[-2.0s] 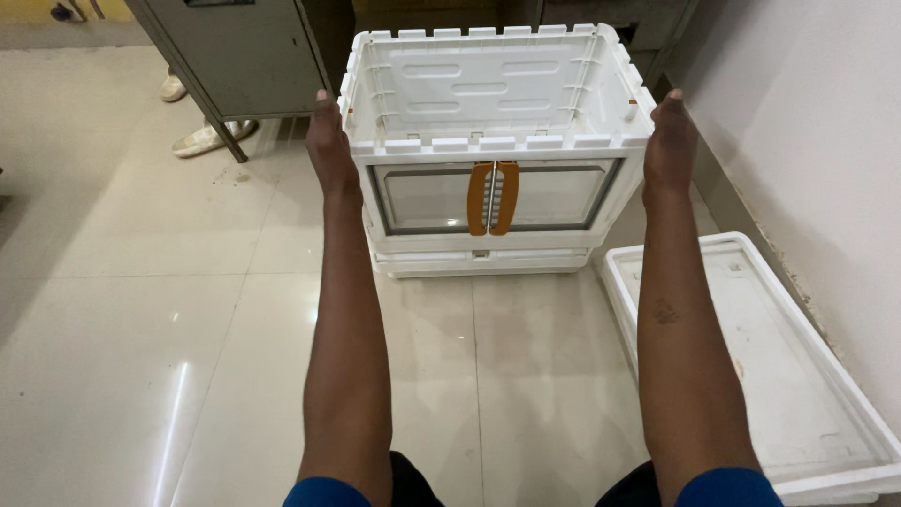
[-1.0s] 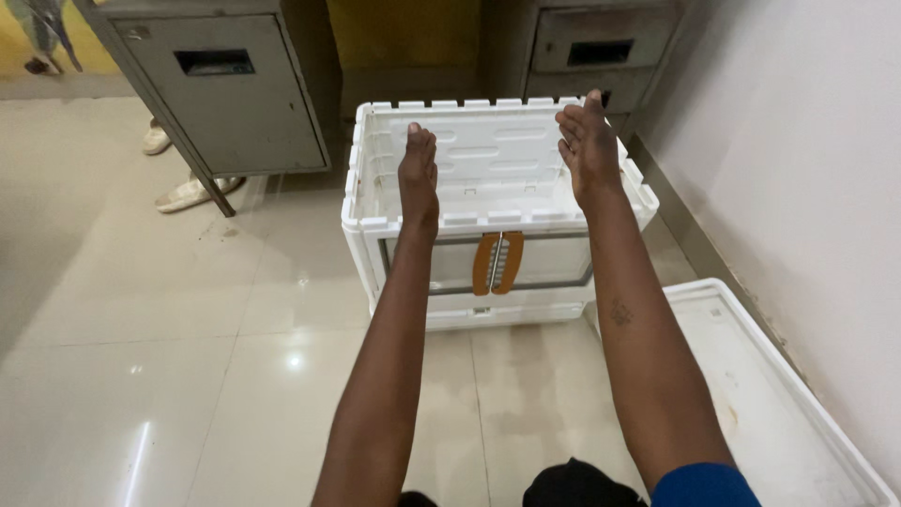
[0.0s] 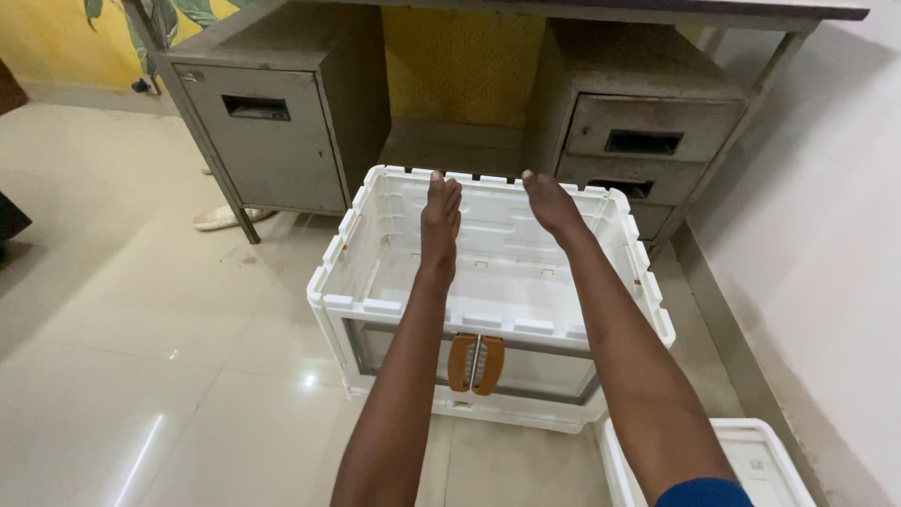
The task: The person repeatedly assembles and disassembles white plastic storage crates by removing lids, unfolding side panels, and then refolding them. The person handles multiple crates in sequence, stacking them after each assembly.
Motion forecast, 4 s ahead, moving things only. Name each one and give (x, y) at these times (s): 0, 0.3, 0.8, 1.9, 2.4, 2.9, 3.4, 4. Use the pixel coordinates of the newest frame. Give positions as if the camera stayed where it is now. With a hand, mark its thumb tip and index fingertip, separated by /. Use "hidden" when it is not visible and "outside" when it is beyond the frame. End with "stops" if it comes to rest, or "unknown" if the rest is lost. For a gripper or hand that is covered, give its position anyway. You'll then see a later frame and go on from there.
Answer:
white folding crate with orange handles: (487, 293) (487, 293) (497, 280) (494, 291) (488, 305) (496, 308) (484, 319) (480, 315)
left hand: (432, 179)/(449, 182) (425, 189)/(445, 191) (419, 189)/(437, 192) (423, 178)/(435, 181) (425, 170)/(432, 163) (404, 168)/(418, 163) (412, 173)/(400, 167) (353, 239)/(347, 233)
right hand: (524, 173)/(533, 179) (512, 195)/(541, 162) (522, 224)/(535, 184) (518, 241)/(539, 204) (485, 303)/(482, 288) (503, 271)/(496, 250) (553, 233)/(566, 205) (635, 256)/(637, 249)

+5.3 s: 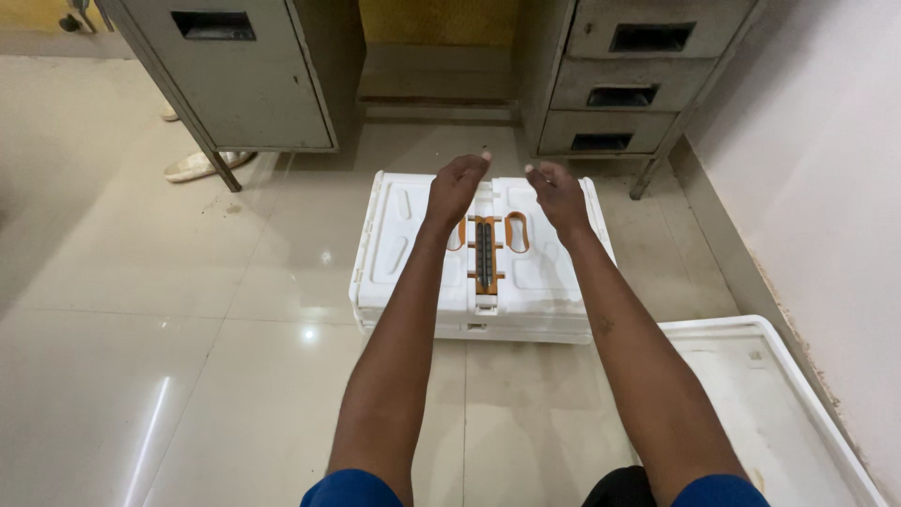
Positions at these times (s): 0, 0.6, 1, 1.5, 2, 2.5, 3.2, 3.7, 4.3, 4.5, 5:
left hand: (485, 162)/(484, 165) (453, 93)/(464, 92) outside unknown
right hand: (528, 173)/(535, 174) (559, 99)/(553, 102) outside unknown

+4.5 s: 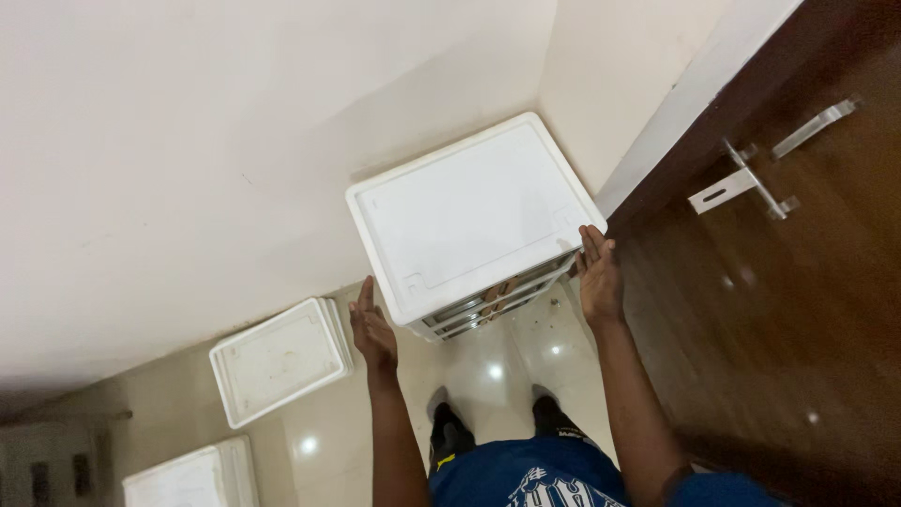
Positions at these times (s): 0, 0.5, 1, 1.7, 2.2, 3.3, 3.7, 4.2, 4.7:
white folding crate with orange handles: (476, 253) (476, 253) (473, 248) (471, 254) (464, 254) (231, 460) outside outside outside
white plastic crate lid: (476, 217) (476, 217) (462, 214) (463, 223) (456, 225) (195, 450) outside outside outside
left hand: (350, 304)/(368, 278) (376, 300)/(366, 293) (397, 306)/(362, 298) (394, 312)/(367, 300) (386, 328)/(357, 314) outside outside outside outside
right hand: (614, 242)/(591, 226) (605, 226)/(591, 217) (552, 238)/(583, 210) (563, 245)/(574, 225) (565, 244)/(571, 222) (352, 353)/(341, 319) (234, 456)/(228, 419) outside outside

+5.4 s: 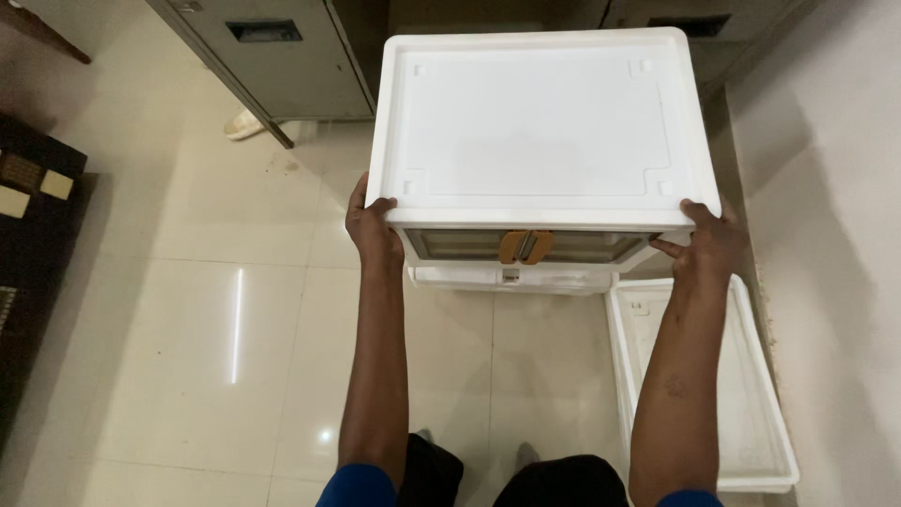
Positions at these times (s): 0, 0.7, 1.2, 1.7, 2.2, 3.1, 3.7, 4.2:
white folding crate with orange handles: (535, 176) (516, 293) (508, 313) (506, 360) (506, 360) (506, 360) (506, 360) (516, 311)
white plastic crate lid: (539, 124) (539, 165) (538, 179) (544, 199) (539, 207) (540, 235) (535, 232) (531, 213)
left hand: (393, 205)/(373, 174) (386, 192)/(367, 168) (398, 207)/(371, 188) (487, 221)/(484, 201) (519, 251)/(524, 233) (511, 242)/(523, 246) (526, 257)/(527, 257) (532, 267)/(536, 255)
right hand: (685, 202)/(700, 187) (691, 211)/(709, 200) (673, 210)/(742, 217) (561, 245)/(562, 231) (542, 252)/(539, 237) (546, 254)/(545, 242) (558, 255)/(564, 238) (562, 244)/(581, 233)

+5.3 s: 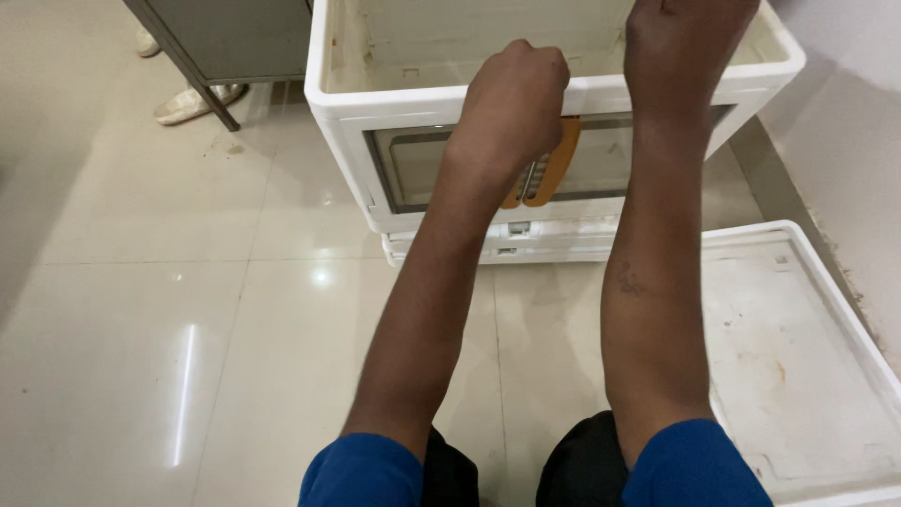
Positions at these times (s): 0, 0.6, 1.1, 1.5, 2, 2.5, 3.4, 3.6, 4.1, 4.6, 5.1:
white plastic crate lid: hidden hidden (575, 3) outside outside (564, 6) outside outside outside outside (881, 370)
white rectangular crate rim frame: (552, 31) (554, 58) stops
left hand: (539, 115)/(546, 95) outside outside outside outside (480, 10)/outside unknown

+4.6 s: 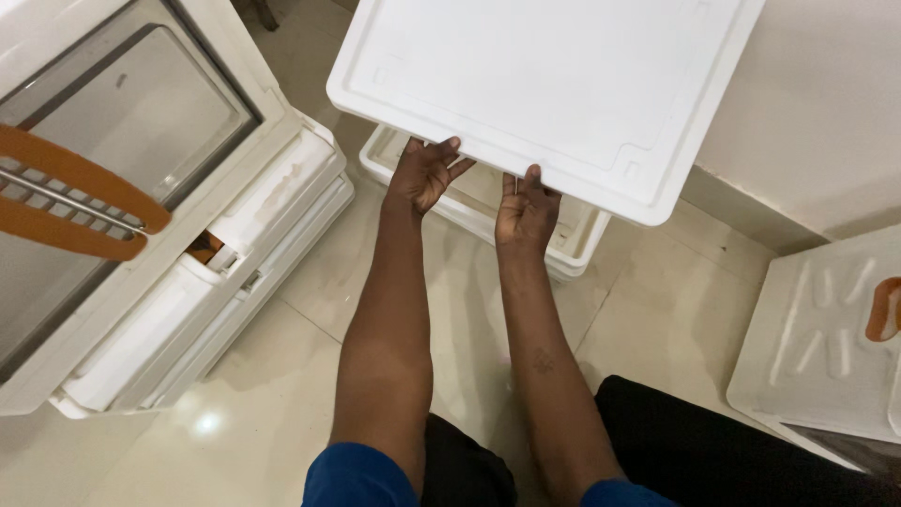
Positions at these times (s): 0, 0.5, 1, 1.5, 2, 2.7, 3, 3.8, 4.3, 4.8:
white plastic crate lid: (549, 77) (503, 112) (492, 120) (460, 163) stops
left hand: (456, 144)/(439, 115) (446, 174)/(439, 160) (442, 178)/(438, 180) (415, 147)/(422, 160) outside outside outside outside outside outside
right hand: (530, 174)/(548, 163) (507, 199)/(521, 192) (496, 206)/(493, 208) (471, 161)/(448, 164) outside outside outside outside outside outside

